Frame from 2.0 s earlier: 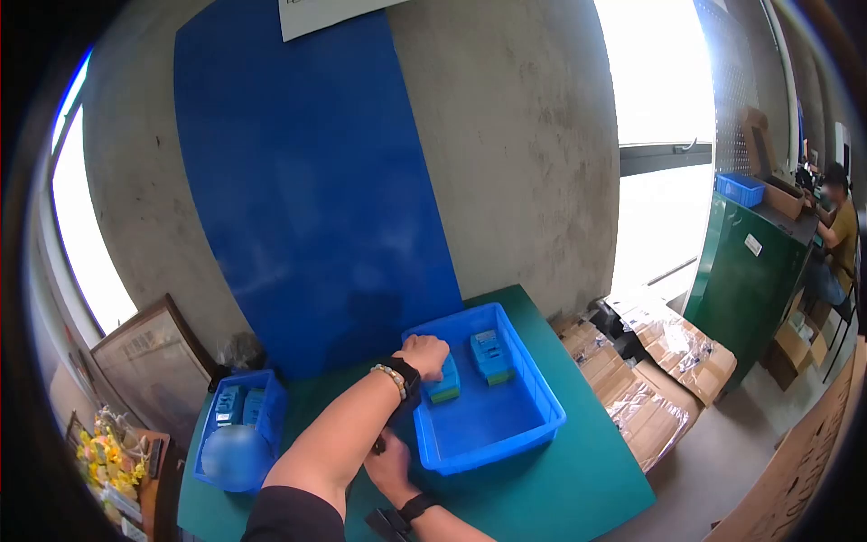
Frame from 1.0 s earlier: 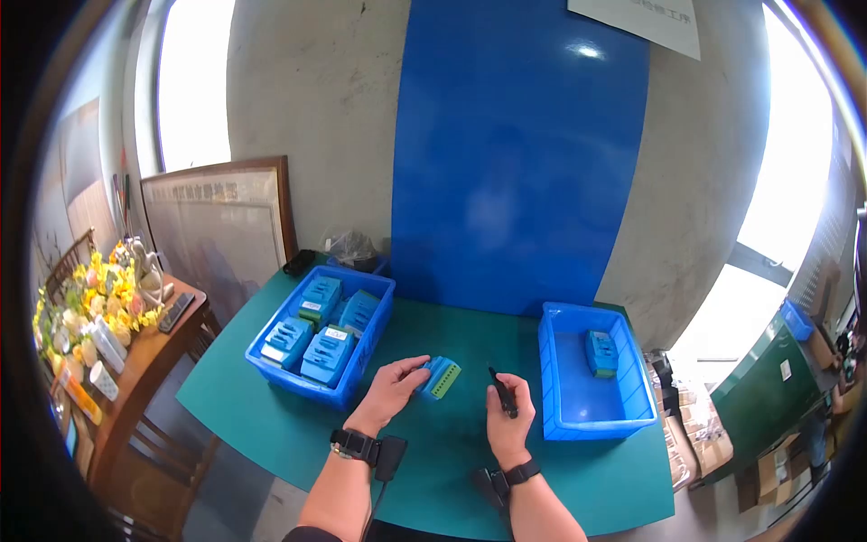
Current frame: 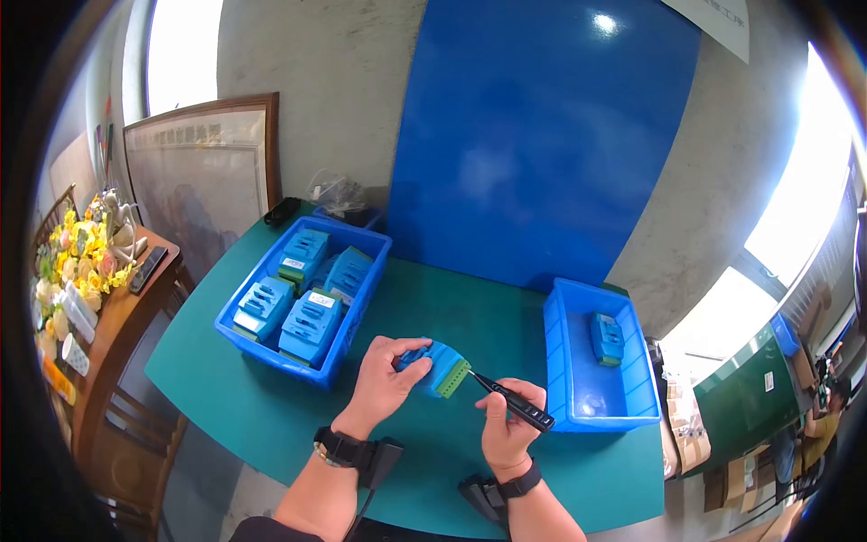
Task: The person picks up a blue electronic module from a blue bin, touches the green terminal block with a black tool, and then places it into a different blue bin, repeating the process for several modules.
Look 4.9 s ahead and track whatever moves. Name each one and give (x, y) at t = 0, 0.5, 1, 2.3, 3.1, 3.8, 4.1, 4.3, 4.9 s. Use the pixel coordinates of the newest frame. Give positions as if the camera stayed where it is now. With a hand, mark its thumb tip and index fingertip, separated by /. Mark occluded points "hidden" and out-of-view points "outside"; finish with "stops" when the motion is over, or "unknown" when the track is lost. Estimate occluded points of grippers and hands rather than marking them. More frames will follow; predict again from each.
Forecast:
blue electronic module with green terminals: (438, 369) (437, 369) (440, 369) (439, 368) (439, 362) (452, 382) stops
black pen-shaped tester tool: (515, 405) (513, 408) (512, 411) (504, 418) (518, 411) (485, 417) (486, 422) (482, 420) (490, 411)
left hand: (429, 365)/(427, 344) (429, 365)/(427, 344) (431, 365)/(428, 345) (428, 363)/(426, 344) (410, 343)/(434, 347) (427, 355)/(454, 366) stops

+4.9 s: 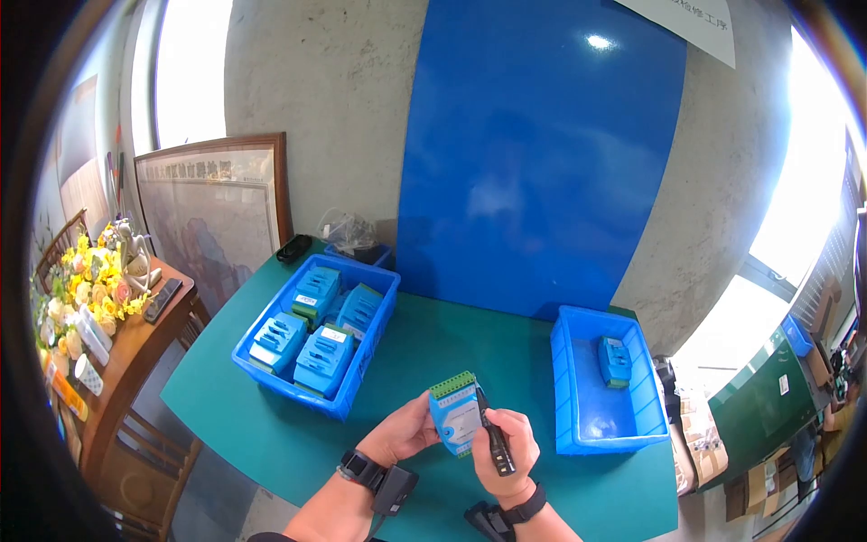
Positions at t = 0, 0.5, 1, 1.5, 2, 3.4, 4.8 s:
blue electronic module with green terminals: (458, 412) (427, 382) (423, 381) (421, 376) (425, 383) (448, 386) hidden
black pen-shaped tester tool: (494, 436) (505, 446) (507, 443) (489, 452) (504, 450) (535, 412) (527, 405)
left hand: (434, 383)/(464, 394) (399, 365)/(430, 365) (392, 362)/(423, 361) (386, 361)/(418, 359) (406, 371)/(435, 373) (442, 365)/(462, 377) (628, 366)/(617, 342)
right hand: (478, 428)/(493, 414) (498, 433)/(497, 431) (492, 429)/(497, 430) (476, 437)/(481, 441) (480, 441)/(500, 429) (527, 399)/(530, 402) (514, 386)/(515, 388)

